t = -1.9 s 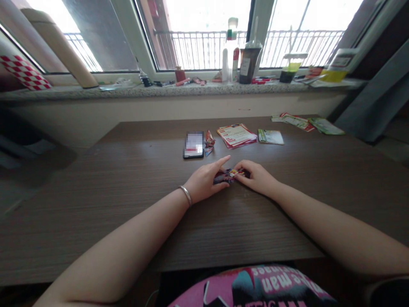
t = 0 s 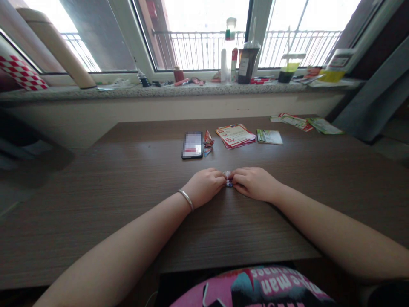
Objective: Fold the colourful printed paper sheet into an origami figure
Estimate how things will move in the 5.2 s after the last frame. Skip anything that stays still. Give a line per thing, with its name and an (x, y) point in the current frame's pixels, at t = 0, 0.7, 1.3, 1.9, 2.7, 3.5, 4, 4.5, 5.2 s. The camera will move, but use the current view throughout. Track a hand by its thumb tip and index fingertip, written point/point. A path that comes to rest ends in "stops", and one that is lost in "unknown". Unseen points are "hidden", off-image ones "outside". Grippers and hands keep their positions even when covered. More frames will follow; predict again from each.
right hand: (234, 185)/(232, 184) (231, 185)/(229, 182) (233, 182)/(234, 184) (233, 179)/(236, 182) (231, 177)/(236, 179) (232, 178)/(237, 178) (235, 177)/(235, 178) (237, 177)/(236, 177) (236, 179)/(233, 173)

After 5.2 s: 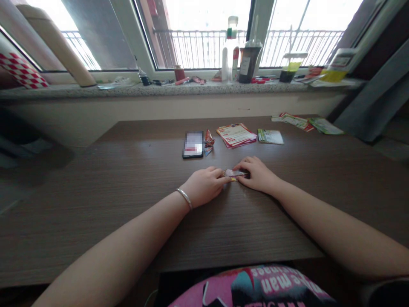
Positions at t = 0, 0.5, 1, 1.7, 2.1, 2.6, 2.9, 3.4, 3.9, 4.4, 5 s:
left hand: (224, 186)/(230, 180) (225, 184)/(224, 183) (226, 185)/(229, 180) (227, 184)/(230, 178) (227, 183)/(223, 182) (226, 183)/(222, 184) (225, 182)/(221, 183) (224, 183)/(227, 182) (225, 184)/(230, 182) (226, 185)/(226, 183) (225, 185)/(222, 184)
right hand: (237, 178)/(234, 172) (235, 189)/(236, 184) (238, 182)/(231, 182) (235, 186)/(230, 182) (232, 185)/(233, 183) (232, 184)/(232, 184) (233, 181)/(233, 183) (234, 179)/(238, 181) stops

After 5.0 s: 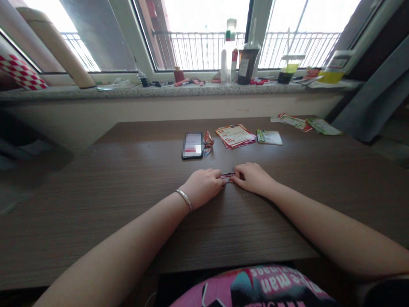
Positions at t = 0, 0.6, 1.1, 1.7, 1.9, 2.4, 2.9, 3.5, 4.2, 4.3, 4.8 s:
right hand: (232, 178)/(239, 180) (234, 178)/(241, 181) (239, 182)/(239, 182) (238, 181)/(235, 181) (238, 182)/(232, 182) (238, 188)/(232, 185) (237, 189)/(231, 185) (236, 185)/(234, 185) (233, 182)/(232, 181) stops

